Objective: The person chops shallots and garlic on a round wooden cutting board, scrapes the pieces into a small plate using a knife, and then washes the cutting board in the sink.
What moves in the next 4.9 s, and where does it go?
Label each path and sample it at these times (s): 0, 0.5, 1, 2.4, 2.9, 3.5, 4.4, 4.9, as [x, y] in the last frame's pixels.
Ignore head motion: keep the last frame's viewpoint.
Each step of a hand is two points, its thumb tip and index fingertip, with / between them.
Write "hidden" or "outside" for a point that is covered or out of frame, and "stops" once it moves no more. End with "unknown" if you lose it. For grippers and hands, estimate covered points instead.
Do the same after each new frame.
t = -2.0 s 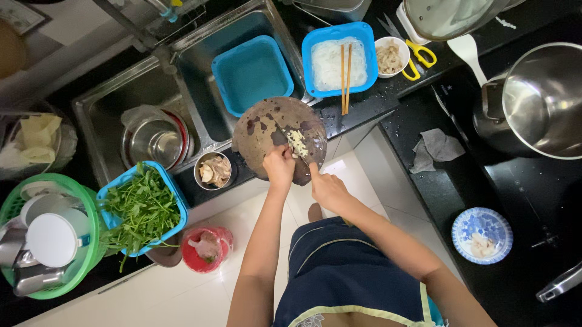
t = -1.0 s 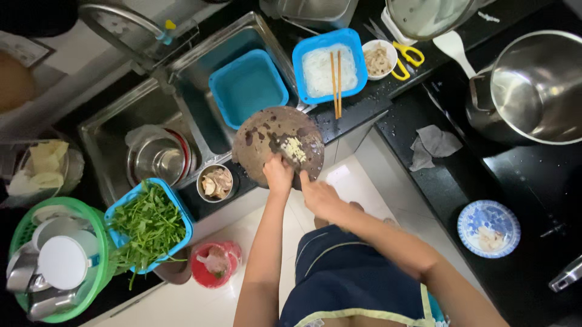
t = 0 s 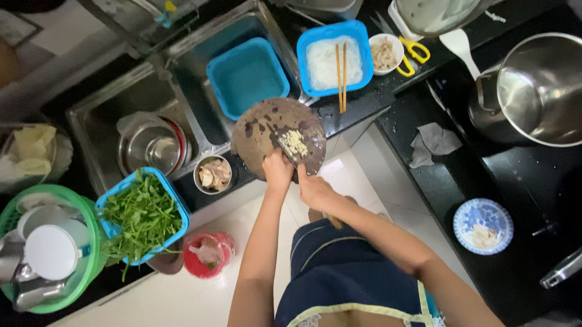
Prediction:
cleaver knife with wooden handle: [297, 165] [294, 165] [293, 166] [321, 170] [322, 172] [335, 167] [323, 176] [314, 184]
chopped garlic pieces: [294, 143] [294, 143] [294, 143] [291, 150] [293, 148] [293, 148] [291, 154] [287, 156]
left hand: [284, 156]/[284, 155] [282, 160]/[282, 158] [281, 162]/[281, 160] [295, 159]/[289, 140] [312, 172]/[318, 157] [280, 153]/[280, 144] [300, 171]/[274, 149] [289, 167]/[279, 148]
right hand: [304, 190]/[303, 170] [300, 189]/[299, 172] [299, 187]/[298, 164] [327, 182]/[319, 172] [331, 186]/[327, 161] [349, 188]/[348, 172] [330, 187]/[325, 187] [321, 193]/[316, 194]

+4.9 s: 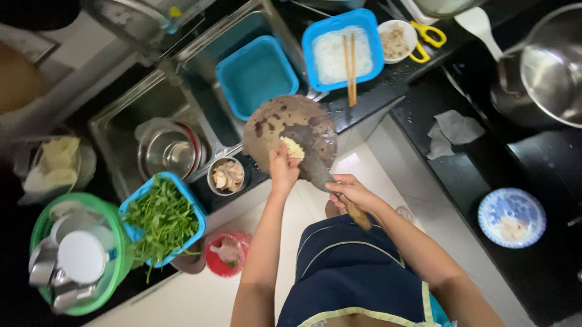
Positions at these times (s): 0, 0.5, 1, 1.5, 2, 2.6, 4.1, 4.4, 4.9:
cleaver knife with wooden handle: [320, 175] [414, 209] [470, 253] [472, 251] [483, 262] [484, 277] [324, 138] [319, 135] [280, 90]
round dark wooden cutting board: [289, 137] [289, 137] [289, 137] [289, 137] [289, 137] [289, 137] [291, 145] [285, 144] [295, 149]
chopped garlic pieces: [292, 148] [420, 165] [499, 227] [491, 224] [496, 213] stops
left hand: [295, 159]/[285, 140] [411, 180]/[420, 156] [490, 233]/[510, 222] [501, 223]/[503, 223] [511, 257]/[535, 252] [514, 235]/[530, 226] [261, 117]/[250, 100] [264, 106]/[260, 115] [240, 102]/[243, 101]
right hand: [327, 185]/[323, 185] [426, 227]/[422, 231] [480, 268]/[475, 266] [481, 274]/[484, 267] [496, 277]/[491, 274] [492, 294]/[488, 294] [329, 160]/[333, 140] [325, 149]/[324, 127] [291, 104]/[278, 79]

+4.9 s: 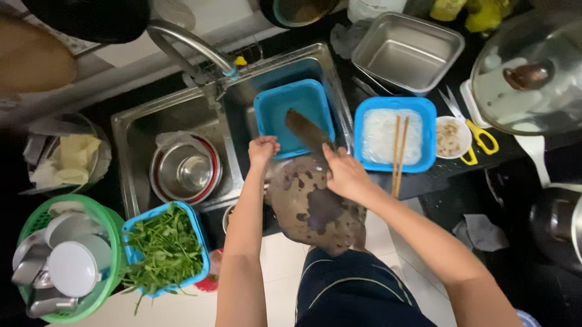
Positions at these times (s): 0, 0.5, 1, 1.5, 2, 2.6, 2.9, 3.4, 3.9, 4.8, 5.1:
cleaver knife with wooden handle: [318, 144] [286, 118] [267, 107] [264, 112] [271, 116] [288, 142] [332, 121] [388, 110] [372, 108] stops
round dark wooden cutting board: [316, 203] [316, 203] [316, 203] [316, 203] [316, 203] [316, 203] [314, 192] [314, 191] [315, 202] [270, 116] [276, 125]
left hand: [272, 139]/[276, 138] [228, 98]/[214, 76] [243, 97]/[240, 93] [259, 110]/[268, 102] [244, 108]/[241, 97] [258, 132]/[251, 129] [281, 155]/[279, 147] [286, 153]/[288, 158] [285, 160]/[286, 167] [241, 114]/[240, 115] [253, 132]/[251, 123]
right hand: [331, 174]/[325, 144] [295, 142]/[292, 119] [273, 129]/[270, 110] [268, 128]/[266, 118] [276, 123]/[277, 121] [295, 140]/[295, 136] [335, 156]/[337, 131] [402, 158]/[400, 135] [331, 226]/[335, 222] [294, 102]/[291, 101] [292, 96]/[293, 98]

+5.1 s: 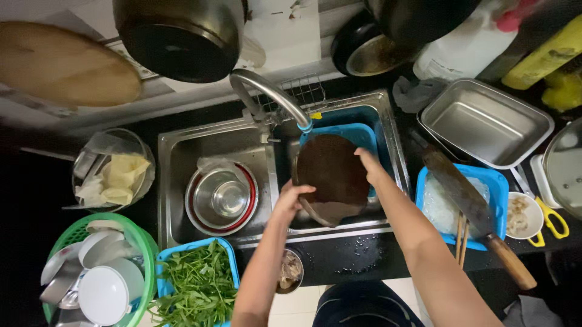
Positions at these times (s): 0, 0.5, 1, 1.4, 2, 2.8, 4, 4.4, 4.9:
round dark wooden cutting board: [331, 179] [321, 167] [318, 167] [322, 174] [316, 189] [266, 205] [174, 122] [178, 118] [193, 98]
small metal faucet lever: [273, 140] [273, 140] [273, 140] [273, 140] [282, 129] hidden hidden hidden [268, 135]
left hand: [313, 189]/[309, 178] [311, 185]/[304, 173] [308, 182]/[302, 172] [312, 185]/[307, 173] [307, 199]/[303, 190] [265, 226]/[253, 205] [167, 137]/[151, 118] [166, 127]/[153, 102] [188, 95]/[144, 84]
right hand: [352, 152]/[350, 152] [312, 152]/[311, 133] [322, 172]/[326, 154] [328, 153]/[331, 153] [285, 135]/[287, 134] [268, 170]/[219, 157] [209, 116]/[191, 95] [209, 111]/[187, 83] [219, 197]/[215, 192]

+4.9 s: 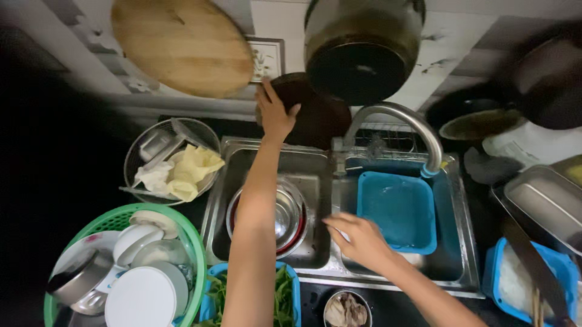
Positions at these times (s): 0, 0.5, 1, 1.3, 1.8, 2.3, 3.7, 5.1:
round dark wooden cutting board: [305, 111] [306, 105] [292, 92] hidden hidden hidden hidden hidden
grey cleaning cloth: hidden outside outside outside outside [466, 320] [392, 288] [456, 314]
left hand: [297, 105]/[263, 80] [299, 117]/[263, 91] [288, 124]/[258, 97] [299, 158]/[275, 136] [392, 263]/[387, 240] outside [321, 321]/[325, 312] outside/[337, 326]
right hand: [333, 230]/[326, 222] [406, 253]/[404, 238] [426, 302]/[425, 290] outside outside outside/[493, 324] outside/[391, 311] outside

